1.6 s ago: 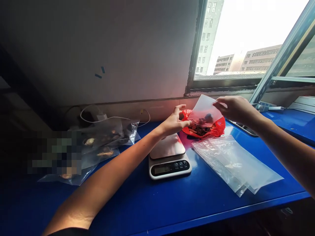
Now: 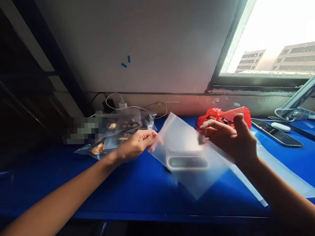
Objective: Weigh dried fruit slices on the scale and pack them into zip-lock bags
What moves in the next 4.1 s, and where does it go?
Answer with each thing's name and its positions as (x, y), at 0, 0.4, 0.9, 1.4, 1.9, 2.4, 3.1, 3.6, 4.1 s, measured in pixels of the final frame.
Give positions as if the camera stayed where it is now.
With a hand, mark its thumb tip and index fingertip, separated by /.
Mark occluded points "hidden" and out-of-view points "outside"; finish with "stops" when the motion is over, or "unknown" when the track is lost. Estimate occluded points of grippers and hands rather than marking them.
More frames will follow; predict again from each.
clear zip-lock bag: (190, 154) (183, 201) (189, 212) (180, 211) (179, 212) (186, 191) (190, 191) (181, 179) (203, 207)
left hand: (161, 135)/(161, 145) (176, 156)/(167, 160) (173, 174)/(167, 171) (171, 164)/(167, 168) (170, 162)/(166, 168) (162, 157)/(154, 164) (163, 156)/(160, 163) (162, 145)/(160, 146) (175, 162)/(174, 163)
right hand: (229, 115)/(200, 132) (188, 161)/(197, 168) (189, 166)/(199, 177) (190, 169)/(195, 176) (195, 170)/(198, 176) (202, 154)/(208, 162) (198, 155)/(194, 160) (193, 151)/(193, 155) (181, 163)/(178, 161)

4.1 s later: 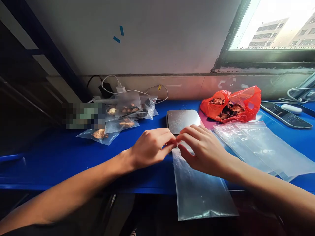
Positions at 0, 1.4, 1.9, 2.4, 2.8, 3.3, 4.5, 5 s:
clear zip-lock bag: (202, 184) (198, 149) (275, 147) stops
clear zip-lock bag: (128, 107) (128, 107) (129, 106) (130, 105) (170, 132) (159, 144) (164, 153) (168, 154)
left hand: (175, 144)/(174, 146) (165, 127)/(165, 127) (130, 106)/(124, 100) (124, 103)/(129, 103) (152, 134)/(155, 140) (175, 154)/(177, 151) (178, 155)/(180, 159) (176, 150)/(176, 156)
right hand: (182, 145)/(178, 143) (197, 121)/(197, 115) (270, 127)/(280, 117) (255, 98)/(255, 89) (190, 117)/(184, 117) (183, 136)/(178, 123) (181, 151)/(188, 141) (188, 149)/(190, 149)

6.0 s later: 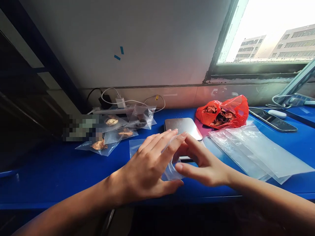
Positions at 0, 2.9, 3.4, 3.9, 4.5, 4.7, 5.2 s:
clear zip-lock bag: (155, 156) (239, 93) (243, 90) (227, 86) (167, 170) (175, 179) (180, 180)
right hand: (176, 166)/(173, 147) (253, 85)/(261, 72) (261, 80)/(257, 77) (283, 73)/(277, 66) (208, 119)/(202, 124) (188, 135)/(193, 146) (187, 141)/(195, 152)

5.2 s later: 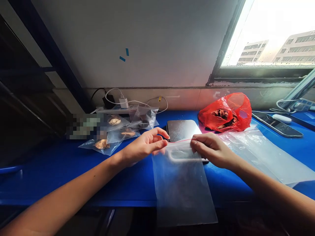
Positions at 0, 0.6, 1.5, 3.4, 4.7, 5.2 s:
clear zip-lock bag: (182, 182) (190, 174) (199, 199) (266, 158) stops
clear zip-lock bag: (145, 117) (145, 117) (145, 117) (145, 118) (166, 148) (168, 154)
left hand: (171, 143)/(168, 141) (162, 142)/(158, 149) (175, 158)/(174, 162) (144, 118)/(137, 112) (173, 157)/(173, 159) (174, 152)/(171, 164)
right hand: (190, 143)/(198, 154) (196, 136)/(199, 147) (179, 155)/(181, 161) (257, 125)/(265, 122) (177, 150)/(178, 152) (174, 158)/(181, 158)

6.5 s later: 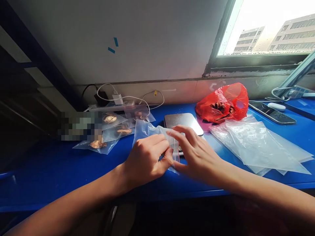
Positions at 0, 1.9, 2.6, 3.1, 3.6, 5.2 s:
clear zip-lock bag: (155, 142) (272, 101) (246, 86) (243, 83) (240, 80) (201, 89)
left hand: (169, 149)/(165, 158) (167, 153)/(173, 152) (165, 155)/(169, 153) (164, 155)/(169, 153) (164, 155)/(170, 153) (161, 135)/(164, 115)
right hand: (173, 157)/(168, 133) (291, 104)/(290, 100) (261, 77)/(263, 81) unknown

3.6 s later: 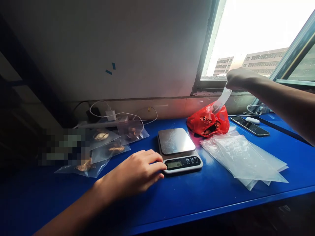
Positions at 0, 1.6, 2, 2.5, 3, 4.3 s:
clear zip-lock bag: (222, 100) (191, 111) (169, 150) (165, 200) (173, 191) (198, 215)
left hand: (161, 173)/(166, 171) (158, 154)/(160, 132) (150, 145)/(146, 160) (160, 158)/(153, 185) (156, 153)/(155, 171) (167, 181)/(159, 192)

